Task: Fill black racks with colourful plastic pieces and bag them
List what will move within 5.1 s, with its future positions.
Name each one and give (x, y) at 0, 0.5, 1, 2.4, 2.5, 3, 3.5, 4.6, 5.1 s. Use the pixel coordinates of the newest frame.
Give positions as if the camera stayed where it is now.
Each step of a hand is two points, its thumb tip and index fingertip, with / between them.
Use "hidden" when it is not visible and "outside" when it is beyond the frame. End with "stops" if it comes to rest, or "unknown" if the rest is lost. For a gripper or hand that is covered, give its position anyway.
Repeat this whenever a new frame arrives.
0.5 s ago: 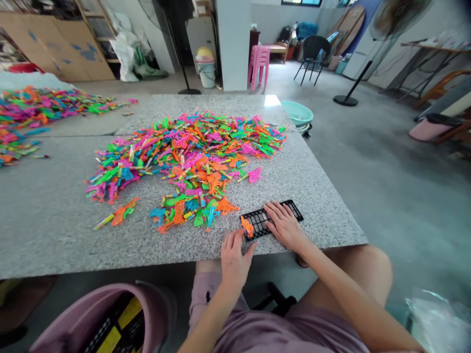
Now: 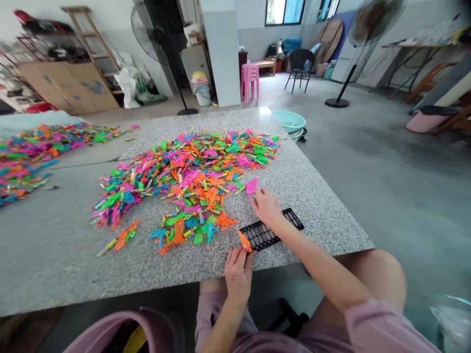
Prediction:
black plastic rack: (272, 229) (268, 237) (273, 235) (230, 270) (227, 273) (252, 244) (257, 246) (255, 250) (260, 244)
orange toy gun: (244, 241) (241, 246) (240, 246) (186, 292) (182, 296) (220, 259) (221, 261) (227, 265) hidden
pink toy gun: (250, 186) (269, 188) (261, 223) (196, 273) (191, 277) (223, 245) (221, 244) (225, 247) (221, 241)
bunch of colourful toy guns: (191, 227) (191, 227) (191, 227) (209, 219) (220, 215) (264, 199) (264, 192) stops
green and pink toy gun: hidden hidden hidden hidden hidden hidden (268, 208) (291, 228) (235, 252)
right hand: (252, 199)/(253, 198) (264, 205)/(269, 203) (249, 230)/(251, 226) (175, 237)/(172, 216) (193, 227)/(189, 208) (254, 219)/(243, 206) (280, 208)/(274, 210) (272, 248)/(274, 249) (236, 270)/(237, 260)

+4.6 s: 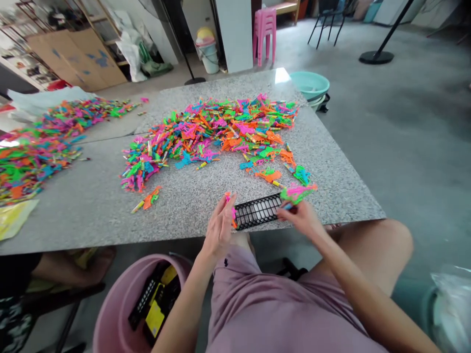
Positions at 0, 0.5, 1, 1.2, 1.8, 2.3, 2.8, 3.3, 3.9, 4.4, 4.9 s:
black plastic rack: (259, 211) (265, 207) (264, 203) (264, 203) (260, 204) (258, 207) (257, 197) stops
orange toy gun: (233, 222) hidden hidden hidden (228, 227) (228, 227) (226, 212) (226, 212) hidden hidden hidden
pink toy gun: (232, 208) (229, 203) (229, 196) (226, 195) (227, 203) (228, 203) (228, 196) (228, 196) (225, 198) stops
green and pink toy gun: (296, 194) (242, 215) (243, 215) (238, 218) (236, 217) (236, 218) (236, 209) (236, 209) (234, 210) (234, 211) hidden
green and orange toy gun: (270, 176) (270, 176) (270, 176) (270, 176) (277, 168) (256, 189) (272, 192) (301, 200) (258, 186) (242, 186) (235, 190)
left hand: (230, 212)/(235, 195) (232, 212)/(232, 193) (236, 208)/(233, 191) (236, 205)/(234, 190) (238, 223)/(241, 211) (240, 224)/(240, 220) (258, 215)/(261, 209) (277, 220)/(280, 212) (232, 215)/(241, 203) (232, 220)/(241, 206) (233, 220)/(242, 204)
right hand: (276, 211)/(278, 213) (243, 229)/(244, 221) (242, 225)/(243, 220) (241, 225)/(240, 220) (280, 188)/(283, 186) (263, 202)/(261, 199) (271, 217)/(270, 205) (273, 218)/(276, 200) (248, 202)/(248, 190) (239, 198)/(237, 194) (236, 204)/(234, 199)

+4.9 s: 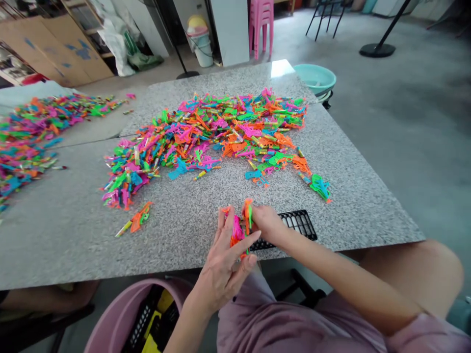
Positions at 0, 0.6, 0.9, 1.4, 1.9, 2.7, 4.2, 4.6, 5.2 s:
pink toy gun: (237, 228) (234, 219) (229, 222) (228, 220) (232, 214) (228, 213) hidden hidden hidden
green and orange toy gun: (248, 215) (242, 219) (242, 228) (238, 229) (250, 224) hidden hidden hidden hidden
blue toy gun: (254, 175) (254, 175) (247, 186) (260, 175) (248, 228) (246, 230) hidden hidden hidden
green and blue toy gun: (319, 186) (319, 186) (319, 186) (319, 186) (319, 186) (312, 202) (234, 209) (234, 210) (232, 213)
orange toy gun: (301, 165) (301, 165) (301, 165) (301, 165) (301, 165) (301, 165) (301, 165) (299, 160) (271, 218)
left hand: (248, 256)/(258, 235) (250, 251)/(260, 236) (248, 250)/(257, 236) (247, 252)/(257, 238) (253, 243)/(255, 214) (250, 244)/(251, 227) (246, 243)/(252, 232) (244, 243)/(248, 235) (246, 243)/(247, 234)
right hand: (246, 224)/(242, 218) (242, 217)/(236, 213) (261, 193)/(256, 189) (255, 193)/(253, 194) (252, 233)/(252, 231) (311, 185)/(308, 178) (231, 216)/(233, 215) (304, 161)/(293, 153) (270, 234)/(269, 231)

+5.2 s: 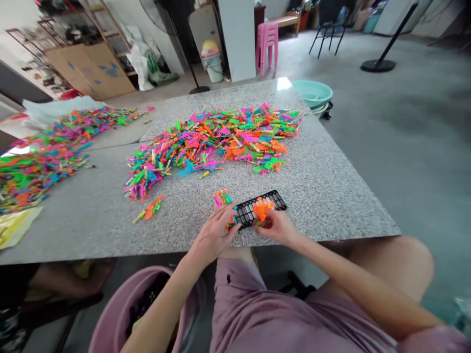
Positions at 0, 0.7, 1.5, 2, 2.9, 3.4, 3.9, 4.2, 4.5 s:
green and blue toy gun: (227, 199) (224, 197) (222, 195) (221, 194) (216, 197) hidden hidden hidden hidden
orange toy gun: (262, 209) (239, 213) (241, 219) (239, 221) (226, 220) (227, 219) hidden hidden hidden
green and orange toy gun: hidden hidden (270, 163) (270, 163) (267, 165) (252, 194) (233, 201) (229, 205) (226, 199)
left hand: (238, 224)/(239, 217) (235, 219)/(237, 204) (234, 225)/(239, 212) (239, 225)/(242, 210) (227, 225)/(233, 219) stops
right hand: (261, 222)/(260, 220) (245, 225)/(241, 223) (244, 230)/(238, 227) (242, 230)/(238, 230) (279, 166)/(276, 169) (252, 207)/(251, 204) (232, 209)/(229, 207) (229, 205)/(227, 205) (228, 206)/(227, 206)

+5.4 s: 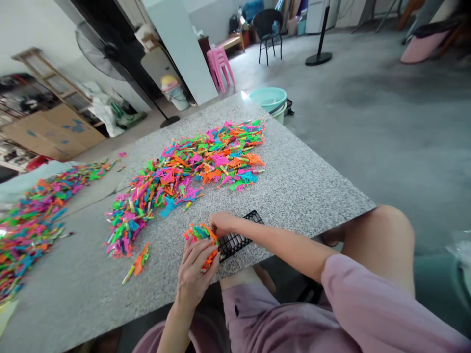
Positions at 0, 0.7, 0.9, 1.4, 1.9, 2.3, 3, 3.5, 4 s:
green and orange toy gun: (211, 233) (201, 236) (200, 236) hidden hidden hidden hidden hidden hidden
blue toy gun: (248, 177) (249, 179) (255, 195) (229, 234) (218, 242) (220, 243) (207, 256) stops
green and pink toy gun: hidden (237, 191) (237, 191) (237, 191) (237, 191) (237, 191) (238, 203) (249, 204) (223, 234)
left hand: (215, 253)/(219, 248) (216, 254)/(219, 241) (218, 255)/(221, 242) (218, 257)/(220, 248) (215, 255)/(211, 236) (216, 256)/(210, 235) (207, 262)/(210, 252) stops
right hand: (217, 235)/(216, 235) (261, 178)/(257, 176) (254, 211)/(255, 211) (230, 248)/(232, 247) (225, 249)/(223, 246) (226, 251)/(223, 249) (239, 196)/(237, 198) (243, 224)/(248, 223) (219, 238)/(215, 235)

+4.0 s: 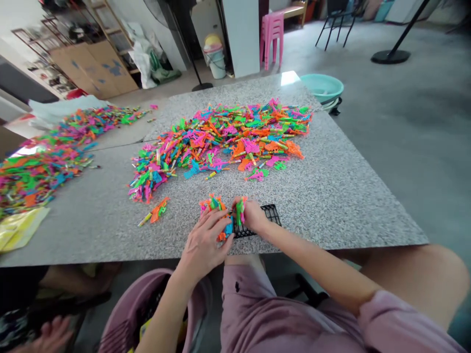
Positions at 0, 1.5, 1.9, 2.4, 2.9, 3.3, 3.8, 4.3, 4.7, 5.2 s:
green and pink toy gun: (241, 211) (222, 203) hidden hidden hidden hidden hidden hidden hidden hidden
green and pink toy gun: (258, 175) (258, 175) (263, 186) (239, 224) (233, 226) (231, 219) (231, 223) stops
pink and green toy gun: (276, 163) (276, 163) (276, 163) (276, 163) (276, 163) (279, 157) (275, 186) (248, 189) (245, 179) (294, 200)
left hand: (229, 232)/(234, 223) (229, 228)/(233, 216) (231, 231)/(237, 214) (229, 230)/(235, 213) (232, 234)/(238, 213) (236, 226)/(234, 214) (236, 228)/(235, 212) (302, 252)/(309, 234) (265, 186)/(257, 177) (302, 191)/(298, 192)
right hand: (236, 213)/(233, 210) (259, 169)/(252, 167) (261, 200)/(260, 194) (241, 233)/(240, 227) (237, 236)/(234, 227) (269, 175)/(269, 165) (274, 174)/(269, 177) (276, 187)/(273, 184) (270, 187)/(265, 181) (309, 207)/(303, 208)

